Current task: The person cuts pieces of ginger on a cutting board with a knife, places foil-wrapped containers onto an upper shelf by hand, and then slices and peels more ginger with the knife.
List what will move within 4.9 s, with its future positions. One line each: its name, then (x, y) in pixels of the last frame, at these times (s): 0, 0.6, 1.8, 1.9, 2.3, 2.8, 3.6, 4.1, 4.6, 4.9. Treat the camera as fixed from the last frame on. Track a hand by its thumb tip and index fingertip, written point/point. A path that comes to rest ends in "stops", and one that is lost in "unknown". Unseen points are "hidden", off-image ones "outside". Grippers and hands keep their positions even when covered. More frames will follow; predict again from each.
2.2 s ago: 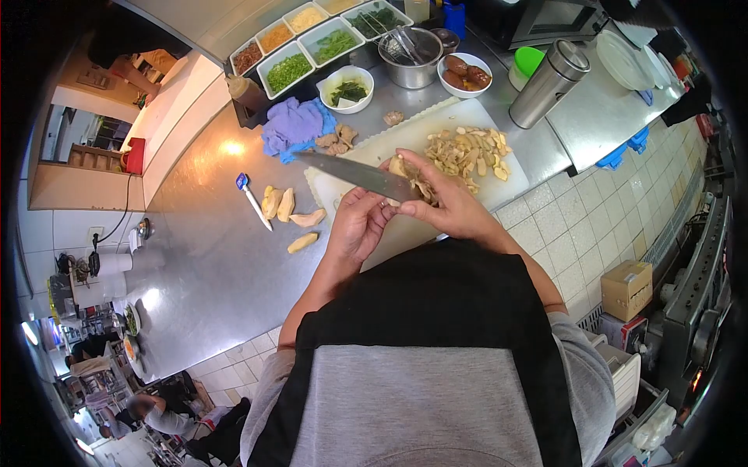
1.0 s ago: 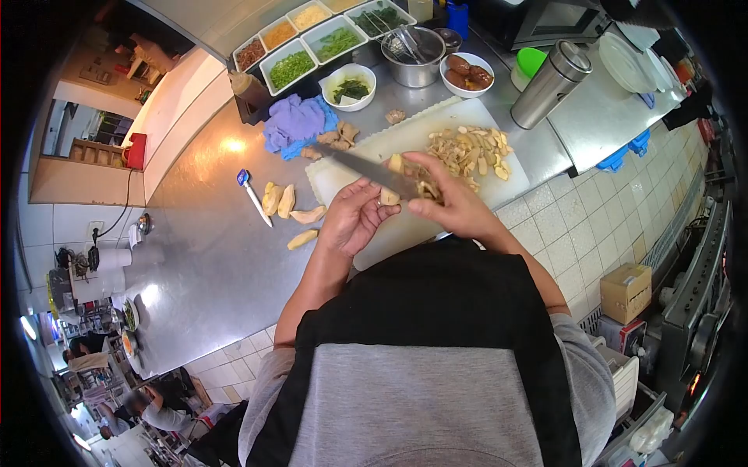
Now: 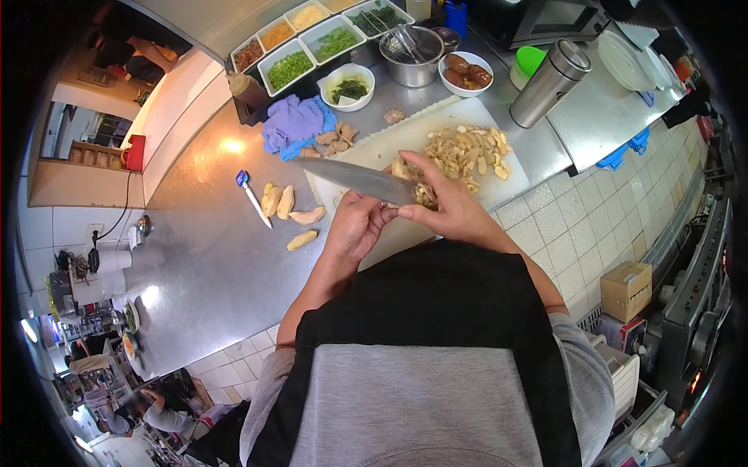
chef's knife with black handle: (372, 182) (376, 166) (373, 175) (392, 138) (367, 194) (396, 125) (394, 124) (362, 183) (412, 122) (374, 168)
peeled yellow ginger piece: (397, 177) (397, 199) (401, 192) (412, 201) (395, 179) (407, 195) (413, 198) (396, 176) (425, 203) (391, 193)
left hand: (379, 187)/(389, 171) (386, 191)/(398, 175) (384, 198)/(395, 182) (394, 196)/(407, 183) (378, 185)/(389, 166) (395, 195)/(409, 176) (403, 204)/(414, 182) (386, 191)/(386, 164) (415, 206)/(424, 191) (376, 184)/(389, 164)
right hand: (403, 211)/(407, 155) (405, 201)/(409, 154) (402, 206)/(407, 164) (407, 185)/(414, 156) (397, 219)/(405, 156) (412, 166)/(417, 150) (413, 169)/(419, 140) (393, 212)/(397, 156) (413, 152)/(426, 137) (401, 201)/(408, 147)

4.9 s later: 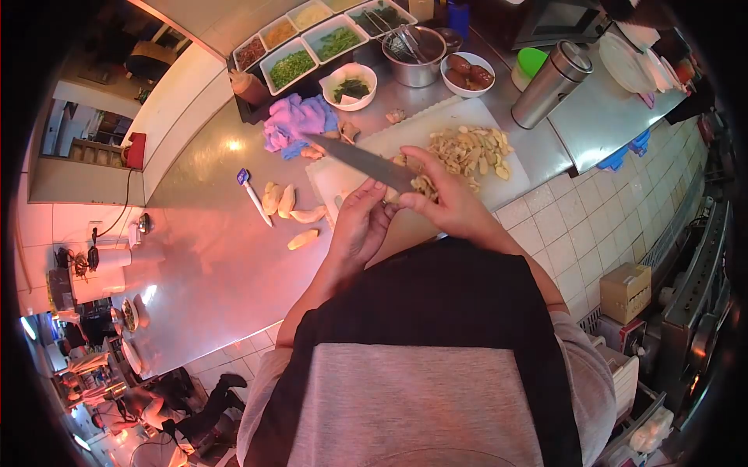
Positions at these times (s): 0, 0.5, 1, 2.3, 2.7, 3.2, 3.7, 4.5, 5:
chef's knife with black handle: (376, 167) (372, 170) (375, 171) (375, 167) (411, 138) (357, 176) (351, 180) (378, 169) (380, 213)
peeled yellow ginger piece: (393, 191) (399, 187) (396, 181) (384, 195) (332, 187) (282, 197) stops
left hand: (379, 183)/(391, 163) (390, 194)/(400, 181) (391, 190)/(394, 168) (369, 189)/(387, 179) (329, 191)/(330, 175) (365, 174)/(374, 164) (350, 175)/(359, 163) (367, 178)/(374, 164) (302, 200)/(291, 187)
right hand: (403, 200)/(411, 146) (402, 199)/(410, 159) (404, 201)/(410, 159) (408, 199)/(406, 171) (429, 161)/(422, 165) (394, 190)/(401, 174) (407, 206)/(393, 187) (430, 199)/(419, 171) (435, 238)/(431, 221)

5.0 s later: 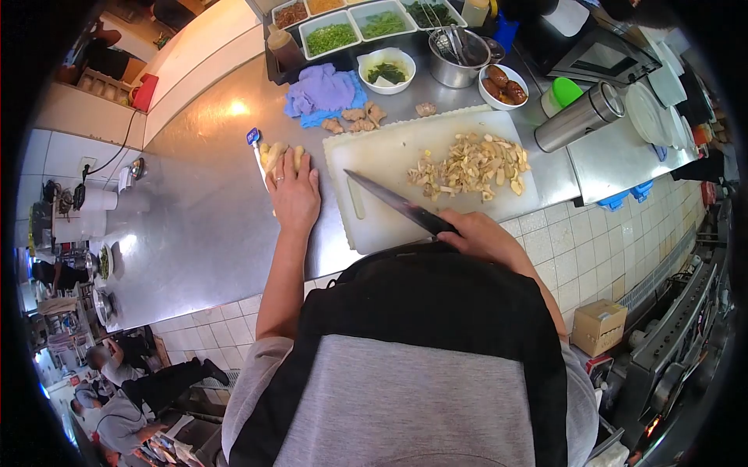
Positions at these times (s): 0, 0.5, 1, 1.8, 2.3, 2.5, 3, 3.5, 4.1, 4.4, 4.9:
chef's knife with black handle: (395, 201) (437, 183) (460, 187) (503, 205) (528, 208) (533, 206) (541, 202) (535, 188) (535, 184) (458, 192) (494, 155)
unpeeled brown ginger knob: (374, 112) (374, 112) (374, 112) (374, 112) (374, 112) (374, 112) (374, 112) (374, 112) (374, 112) (382, 119) (398, 135)
left hand: (315, 172)/(306, 156) (352, 204)/(337, 203) (352, 199)/(339, 197) (431, 245)/(442, 242) (454, 179)/(456, 177) (459, 143)/(466, 137) (498, 144)/(489, 120) (451, 100)/(450, 97) (442, 148)/(447, 143) (379, 117)/(376, 113) (393, 136)/(401, 122)
right hand: (445, 236)/(444, 219) (456, 235)/(465, 220) (468, 236)/(477, 224) (504, 265)/(504, 254) (522, 262)/(521, 254) (527, 259)/(526, 253) (535, 251)/(533, 245) (534, 227)/(542, 208) (535, 234)/(542, 221) (490, 243)/(492, 228) (493, 212)/(488, 202)

